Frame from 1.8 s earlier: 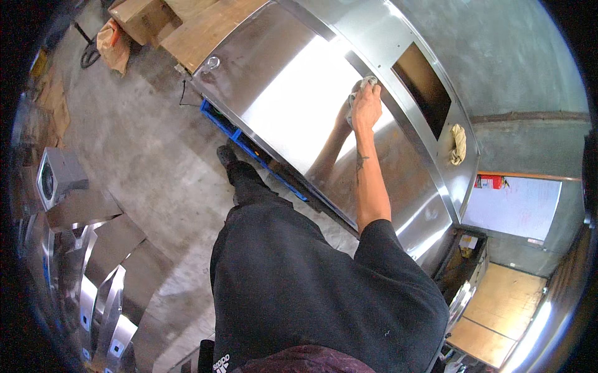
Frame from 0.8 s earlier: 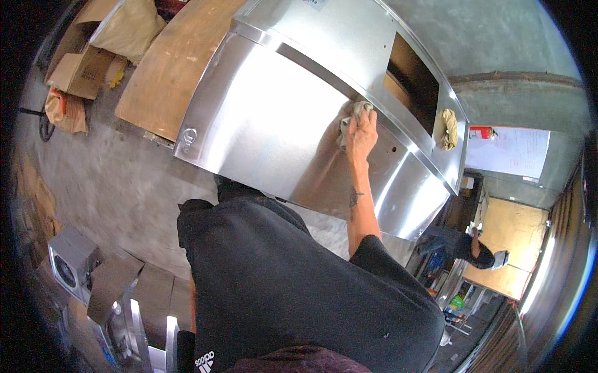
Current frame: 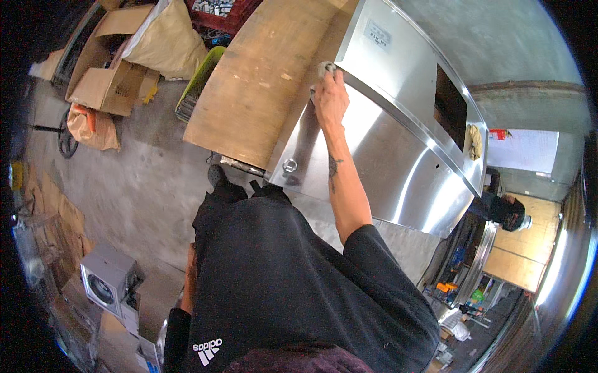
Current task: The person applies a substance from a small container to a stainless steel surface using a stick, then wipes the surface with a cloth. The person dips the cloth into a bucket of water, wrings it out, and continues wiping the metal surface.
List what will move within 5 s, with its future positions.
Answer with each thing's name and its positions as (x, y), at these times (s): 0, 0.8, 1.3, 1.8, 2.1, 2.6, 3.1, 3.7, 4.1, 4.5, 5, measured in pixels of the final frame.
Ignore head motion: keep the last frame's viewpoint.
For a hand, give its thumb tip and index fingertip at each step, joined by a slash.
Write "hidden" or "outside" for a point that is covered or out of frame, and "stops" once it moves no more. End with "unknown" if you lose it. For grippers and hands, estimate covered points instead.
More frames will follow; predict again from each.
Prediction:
grey wiping cloth: (323, 75) (241, 96) (332, 40) (331, 40) outside (306, 26) (321, 65) (314, 67) (279, 49) (292, 212) (316, 279)
left hand: (197, 239)/(196, 235) (169, 216)/(170, 210) (178, 231)/(178, 225) (193, 243)/(192, 241) (194, 239)/(193, 237) (169, 196)/(168, 189) (186, 243)/(186, 240) (190, 239)/(189, 235) (179, 230)/(178, 226) (177, 191)/(179, 189) (237, 205)/(238, 201)
right hand: (324, 86)/(326, 78) (244, 87)/(254, 75) (326, 58)/(320, 56) (327, 57)/(320, 49) (345, 3)/outside (324, 6)/(326, 10) (348, 50)/(334, 47) (338, 53)/(320, 49) (299, 46)/(295, 34) (324, 202)/(319, 195) (326, 276)/(323, 274)

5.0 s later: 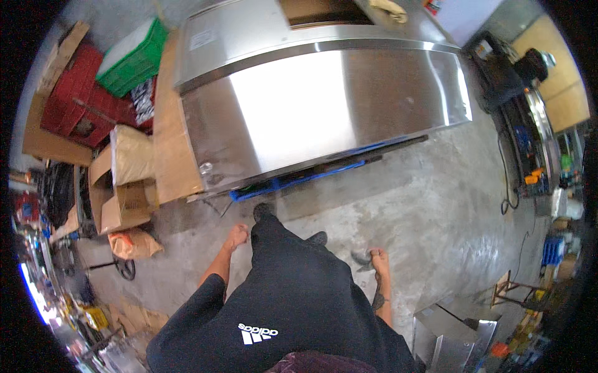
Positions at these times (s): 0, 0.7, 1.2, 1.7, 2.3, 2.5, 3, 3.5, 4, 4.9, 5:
grey wiping cloth: (362, 257) (433, 259) (476, 145) (412, 92) (412, 92) (412, 92) (413, 92) (418, 106) (429, 91) (437, 85) (438, 84)
left hand: (244, 230)/(246, 227) (349, 197)/(350, 198) (386, 184)/(382, 183) (441, 194)/(436, 192) (466, 167)/(462, 167) (458, 149)/(455, 148) (443, 103)/(438, 105) (445, 104)/(439, 105) (454, 114)/(447, 113) (432, 31)/(429, 18) (431, 29)/(428, 15)
right hand: (369, 248)/(367, 249) (441, 252)/(436, 256) (481, 147)/(479, 149) (474, 93)/(470, 92) (458, 93)/(454, 92) (444, 94)/(442, 93) (426, 98)/(418, 93) (424, 103)/(421, 101) (433, 84)/(430, 84) (437, 73)/(435, 75) (437, 73)/(435, 74)

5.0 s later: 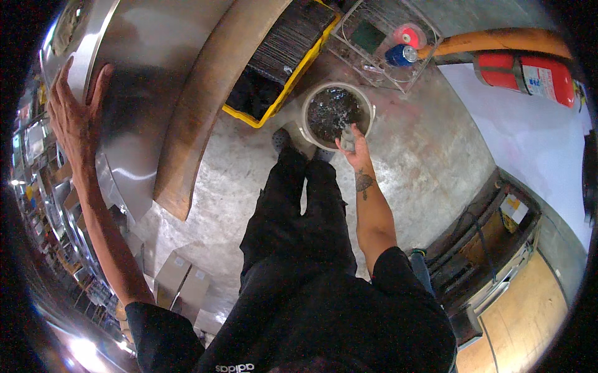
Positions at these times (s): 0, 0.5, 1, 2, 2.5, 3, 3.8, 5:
grey wiping cloth: (348, 139) (349, 134) (363, 131) outside outside outside (193, 51) (147, 61)
left hand: (103, 70)/(67, 59) (89, 54)/(65, 48) (104, 37)/(81, 35) (69, 63)/(68, 63) (70, 66)/(68, 67) (69, 68)/(67, 70) (74, 56)/(70, 54) (63, 68)/(70, 61)
right hand: (350, 127)/(349, 126) (351, 120)/(354, 120) (371, 116)/(363, 114) unknown

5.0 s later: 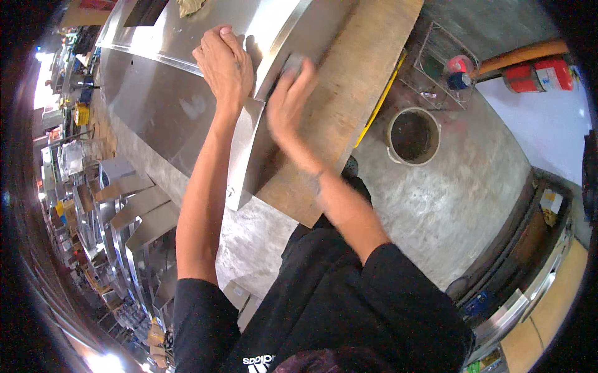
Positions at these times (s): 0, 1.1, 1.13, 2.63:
grey wiping cloth: (292, 65) (259, 159) (259, 154) (317, 65)
left hand: (230, 30)/(226, 30) (211, 39)/(212, 32) (204, 42)/(206, 33) (246, 275)/(244, 270)
right hand: (288, 63)/(306, 49) (257, 149)/(274, 132) (254, 161)/(269, 145) (308, 74)/(322, 60)

